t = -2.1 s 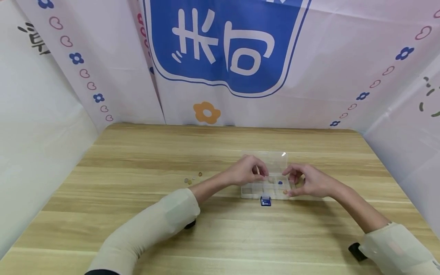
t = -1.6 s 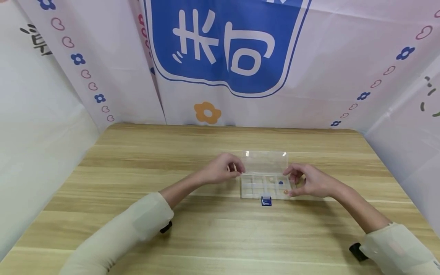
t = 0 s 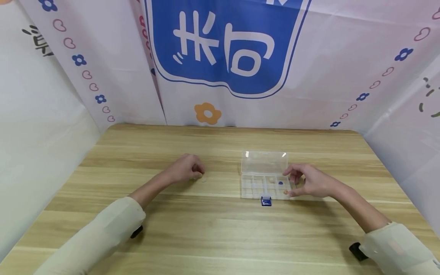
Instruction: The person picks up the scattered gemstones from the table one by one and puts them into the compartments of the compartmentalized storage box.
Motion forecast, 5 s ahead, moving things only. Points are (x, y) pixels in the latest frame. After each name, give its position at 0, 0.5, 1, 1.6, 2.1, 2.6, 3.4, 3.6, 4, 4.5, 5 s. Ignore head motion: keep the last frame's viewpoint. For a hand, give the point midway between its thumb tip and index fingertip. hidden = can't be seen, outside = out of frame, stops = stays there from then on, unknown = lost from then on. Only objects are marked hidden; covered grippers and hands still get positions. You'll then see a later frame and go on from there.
amber brown gemstone: (202, 174) (202, 174) (202, 174) (212, 174) (224, 171) (236, 168) (250, 171) (255, 173) (262, 175) (268, 180) (272, 183)
left hand: (197, 175) (197, 175) (196, 175) (207, 175) (218, 172) (229, 170) (244, 172) (248, 173) (256, 175) (262, 180) (266, 185)

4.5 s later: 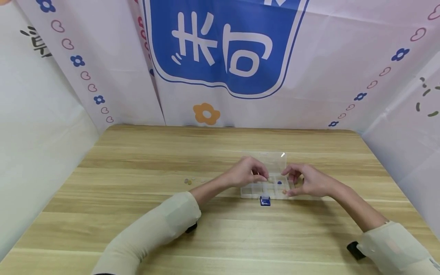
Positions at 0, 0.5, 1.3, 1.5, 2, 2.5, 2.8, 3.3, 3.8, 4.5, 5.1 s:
amber brown gemstone: (267, 180) (271, 183) (270, 187) (267, 190) stops
pale beige gemstone: (190, 180) (190, 180) (190, 180) (190, 180) hidden hidden hidden hidden (193, 179) (195, 178) (203, 175)
left hand: (261, 180) (265, 184) (264, 185) (262, 183) (241, 176) (219, 171) (206, 171) (192, 177) (189, 179) (190, 178) (198, 174)

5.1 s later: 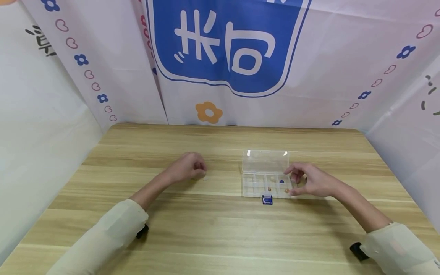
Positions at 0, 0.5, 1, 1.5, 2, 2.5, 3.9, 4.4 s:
pale beige gemstone: (205, 173) (211, 173) (216, 171) (222, 169) (229, 169) (239, 170) (257, 174) (261, 178)
left hand: (200, 172) (205, 173) (210, 171) (216, 170) (223, 170) (231, 170) (251, 175) (255, 177)

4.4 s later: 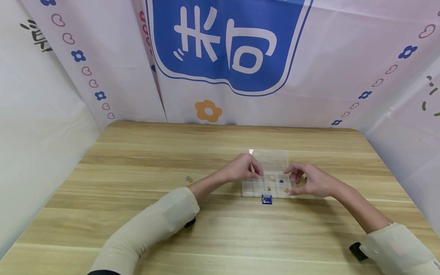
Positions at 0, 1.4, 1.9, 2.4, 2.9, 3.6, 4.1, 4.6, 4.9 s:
left hand: (255, 177) (244, 176) (229, 177) (218, 180) (212, 176) (191, 175) (184, 182) (186, 181) (190, 178)

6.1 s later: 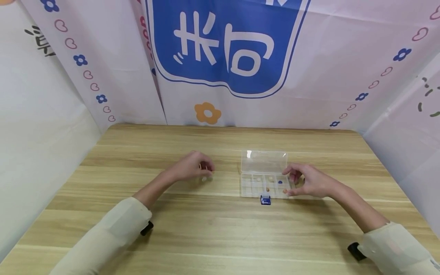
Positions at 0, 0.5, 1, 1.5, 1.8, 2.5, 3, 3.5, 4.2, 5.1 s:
yellow gemstone: (212, 173) (221, 172) (234, 172) (241, 173) (243, 175) (251, 180) (259, 184) (261, 186) stops
left hand: (207, 174) (216, 173) (227, 173) (234, 174) (237, 176) (245, 181) (252, 186) (254, 187) (245, 184) (211, 177)

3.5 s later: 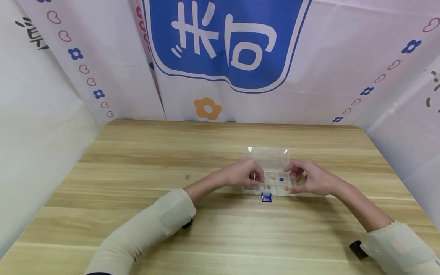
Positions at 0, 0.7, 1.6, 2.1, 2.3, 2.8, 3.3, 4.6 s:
gray gemstone: (187, 176) (187, 176) (187, 176) (187, 176) (187, 176) (187, 176) (188, 176) (201, 169)
left hand: (254, 185) (245, 181) (211, 175) (196, 170) (189, 174) (181, 178) (182, 176) (195, 170)

